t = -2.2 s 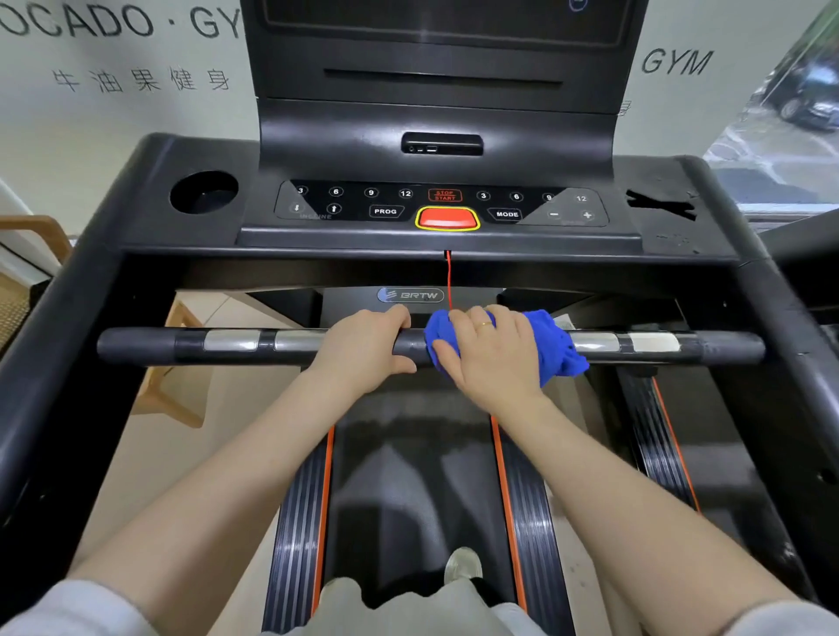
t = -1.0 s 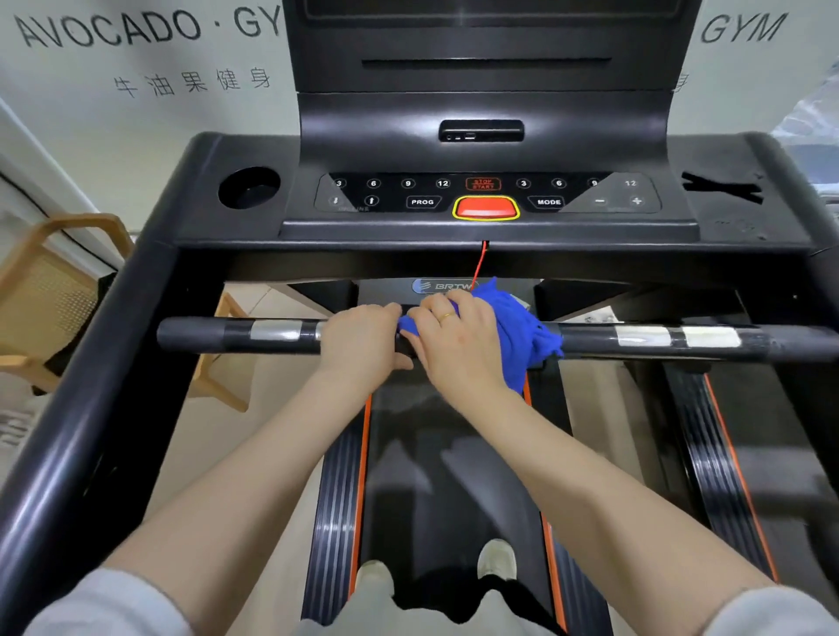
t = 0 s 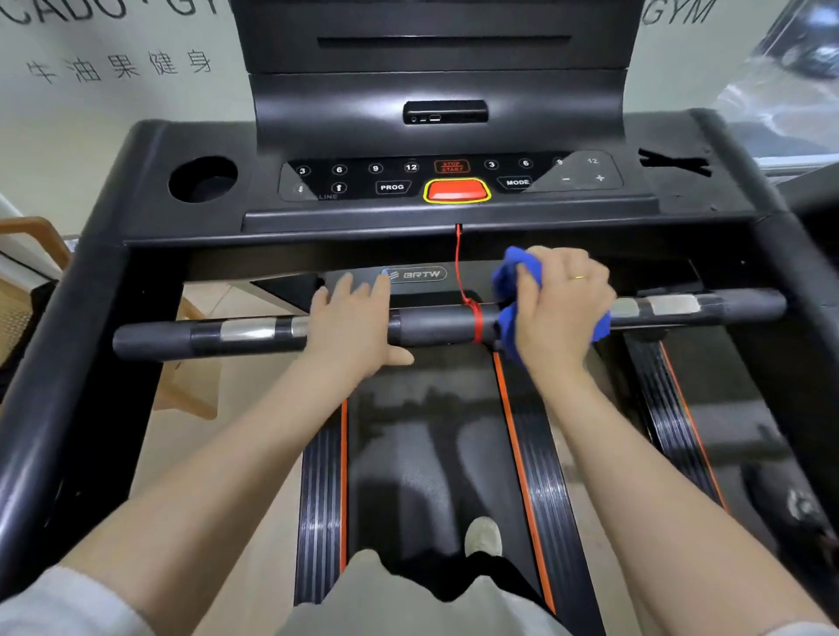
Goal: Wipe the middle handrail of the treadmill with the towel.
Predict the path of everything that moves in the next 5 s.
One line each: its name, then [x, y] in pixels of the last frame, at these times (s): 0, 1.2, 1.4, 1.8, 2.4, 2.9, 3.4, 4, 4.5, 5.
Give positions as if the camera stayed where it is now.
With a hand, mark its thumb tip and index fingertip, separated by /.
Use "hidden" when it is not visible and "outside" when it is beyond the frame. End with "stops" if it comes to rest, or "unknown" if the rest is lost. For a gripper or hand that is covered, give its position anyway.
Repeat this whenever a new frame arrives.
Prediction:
blue towel: [514, 288] [678, 306] [616, 301] [631, 305] [672, 307] [707, 278] [655, 303] [546, 373] [603, 348] [775, 313]
left hand: [410, 351]/[383, 271] [531, 323]/[511, 285] [530, 323]/[510, 286] [530, 324]/[513, 291] [531, 321]/[518, 297] [593, 321]/[577, 298] [565, 333]/[541, 299] [506, 331]/[503, 303] [514, 324]/[513, 284] [568, 315]/[553, 285]
right hand: [525, 271]/[529, 262] [575, 277]/[583, 268] [630, 267]/[635, 298] [540, 318]/[543, 294] [583, 292]/[584, 295] [732, 266]/[738, 292] [573, 288]/[574, 288] [580, 360]/[572, 371] [634, 342]/[649, 333] [759, 313]/[751, 309]

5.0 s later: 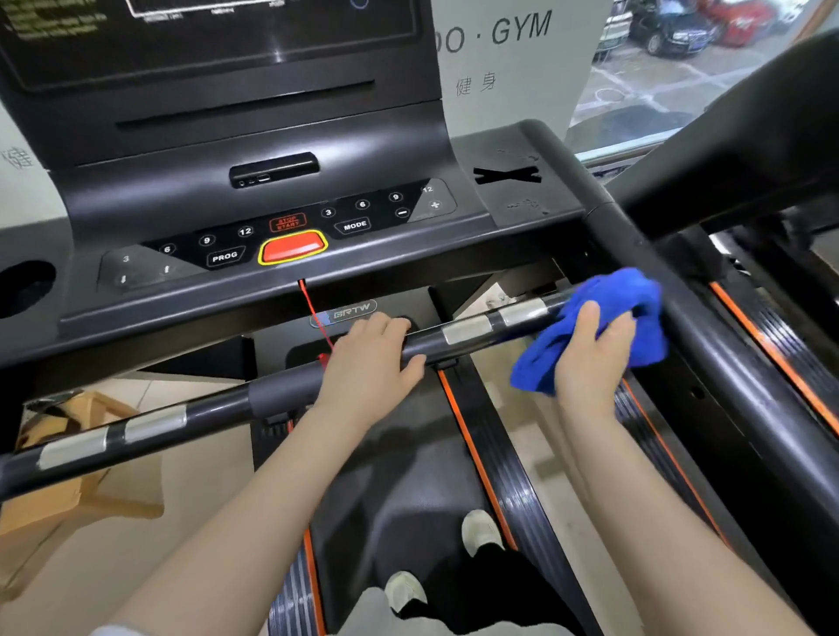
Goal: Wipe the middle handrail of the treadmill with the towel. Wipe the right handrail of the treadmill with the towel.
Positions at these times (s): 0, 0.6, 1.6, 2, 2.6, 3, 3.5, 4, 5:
blue towel: [606, 304] [550, 248] [515, 192] [505, 172] [486, 116] [498, 136] [534, 137] [546, 133] [558, 155]
left hand: [422, 349]/[408, 320] [501, 307]/[479, 310] [458, 271]/[441, 233] [465, 234]/[445, 232] [485, 206]/[449, 131] [492, 203]/[461, 142] [493, 206]/[476, 159] [505, 210]/[480, 160] [525, 221]/[497, 146]
right hand: [592, 307]/[589, 304] [576, 204]/[567, 239] [522, 236]/[505, 234] [498, 212]/[482, 202] [470, 146]/[474, 128] [483, 178]/[477, 165] [518, 181]/[527, 168] [532, 139]/[544, 133] [541, 152]/[567, 148]

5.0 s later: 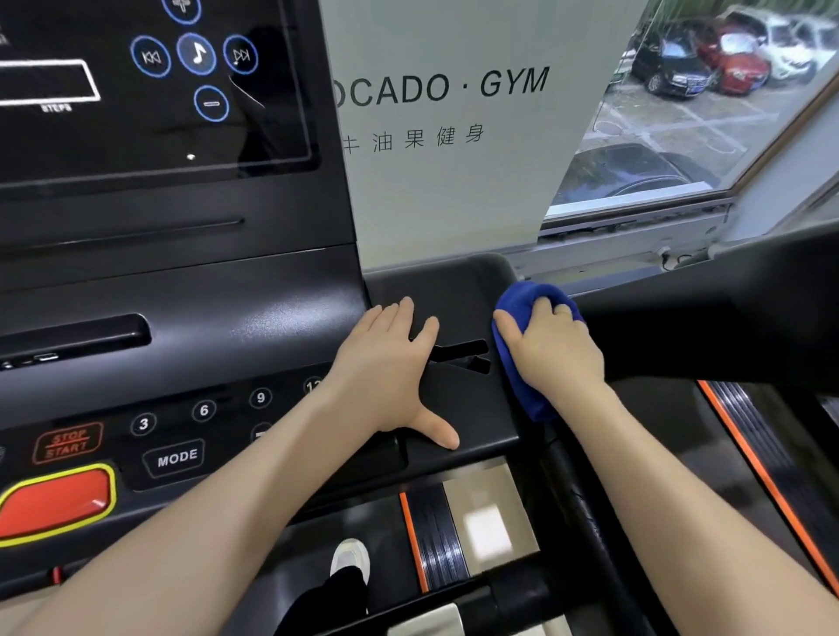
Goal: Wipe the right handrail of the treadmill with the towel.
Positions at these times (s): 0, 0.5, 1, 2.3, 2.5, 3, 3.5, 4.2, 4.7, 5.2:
blue towel: [524, 308] [392, 263] [536, 317] [454, 265] [447, 349] [556, 445] [708, 424] [582, 419] [572, 436] [548, 458]
left hand: [458, 439]/[437, 302] [414, 386]/[360, 286] [498, 483]/[472, 382] [418, 440]/[360, 342] [439, 471]/[364, 347] [503, 621]/[463, 556] [518, 627]/[510, 536] [511, 628]/[502, 532] [519, 632]/[509, 530] [508, 629]/[475, 565]
right hand: [500, 308]/[539, 295] [374, 311]/[367, 271] [522, 360]/[525, 330] [440, 302]/[445, 274] [452, 406]/[440, 372] [616, 498]/[611, 478] [832, 395]/[783, 402] [562, 450]/[568, 416] [559, 454]/[601, 406] [526, 501]/[532, 492]

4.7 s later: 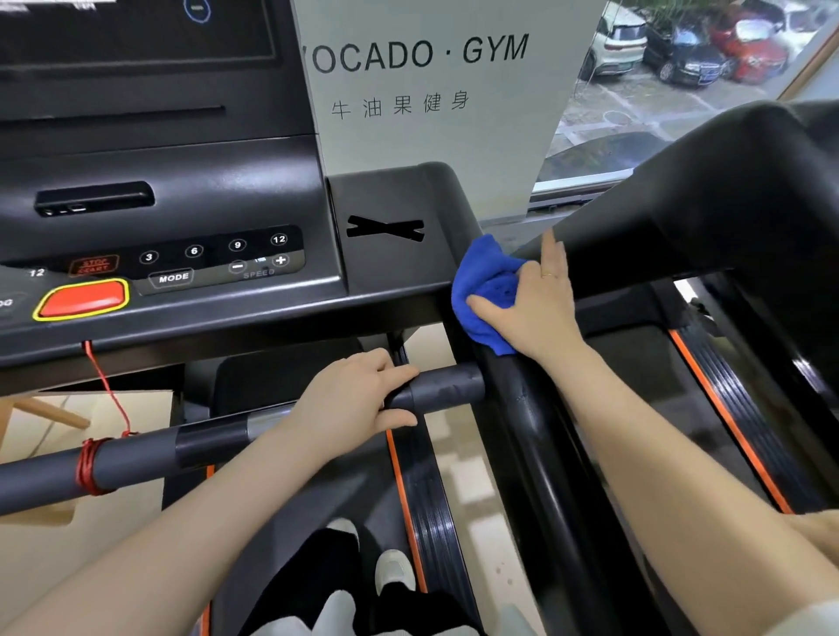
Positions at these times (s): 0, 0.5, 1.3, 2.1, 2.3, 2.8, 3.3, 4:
blue towel: [486, 288] [466, 304] [471, 291] [535, 388] [528, 395] [532, 500] [526, 441] [585, 481]
left hand: [427, 405]/[428, 346] [421, 408]/[402, 373] [418, 410]/[399, 372] [417, 405]/[399, 377] [414, 402]/[397, 373] [414, 405]/[399, 370] [413, 403]/[400, 374] [405, 408]/[394, 387]
right hand: [472, 297]/[513, 269] [446, 334]/[456, 335] [442, 344]/[427, 353] [525, 392]/[536, 377] [514, 408]/[553, 368] [530, 571]/[533, 543] [524, 484]/[532, 424] [580, 491]/[564, 433]

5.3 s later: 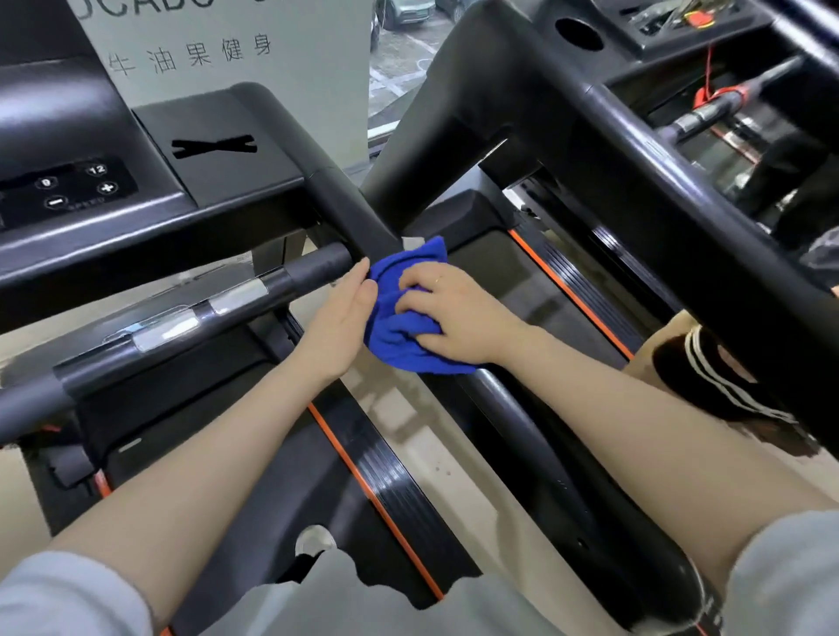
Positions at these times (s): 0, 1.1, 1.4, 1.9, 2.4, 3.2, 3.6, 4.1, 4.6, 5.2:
blue towel: [401, 315] [523, 392] [522, 414] [498, 397] [511, 428] [662, 596] [581, 541] [514, 450] [381, 294] [388, 305]
left hand: [371, 282]/[364, 258] [459, 377]/[431, 337] [508, 406]/[472, 359] [486, 392]/[465, 355] [494, 398]/[460, 362] [555, 483]/[525, 430] [526, 469]/[521, 428] [409, 430]/[407, 395] [253, 321]/[257, 279] [234, 354]/[231, 295]
right hand: [413, 329]/[405, 317] [510, 376]/[505, 347] [512, 392]/[512, 363] [503, 439]/[498, 373] [517, 476]/[492, 414] [661, 534]/[619, 533] [610, 614]/[580, 585] [510, 509]/[491, 481] [358, 310]/[358, 300] [382, 330]/[380, 333]

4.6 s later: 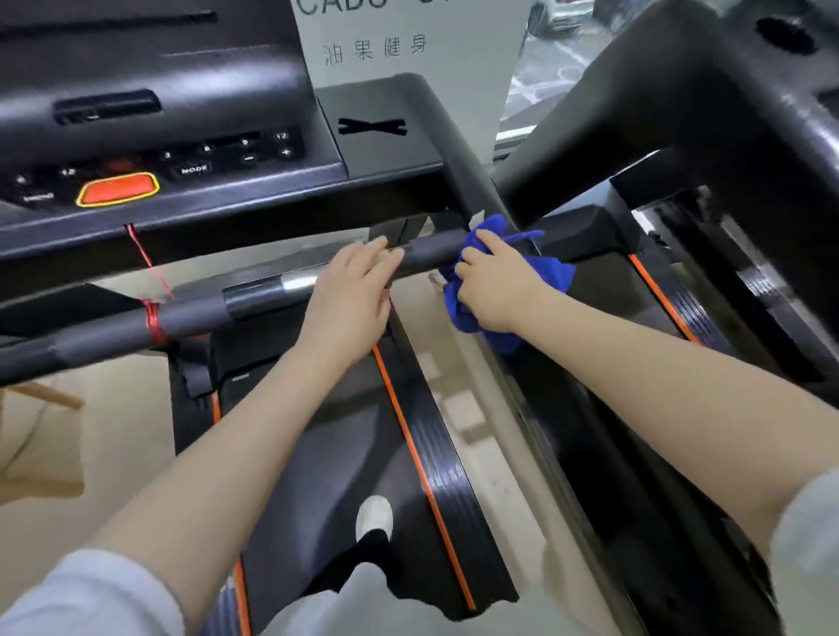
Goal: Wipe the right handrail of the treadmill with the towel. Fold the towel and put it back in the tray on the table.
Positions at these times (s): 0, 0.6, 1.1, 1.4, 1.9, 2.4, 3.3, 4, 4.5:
blue towel: [496, 288] [498, 301] [518, 353] [530, 318] [772, 598] [655, 619] outside hidden hidden
left hand: [379, 289]/[389, 252] [352, 316]/[361, 263] [382, 295]/[378, 239] [507, 399]/[492, 327] [702, 634]/[597, 496] [619, 590]/[599, 514] outside unknown
right hand: [470, 300]/[470, 290] [488, 325]/[483, 327] [530, 398]/[517, 388] [536, 353]/[533, 289] [733, 590]/[703, 562] outside outside unknown

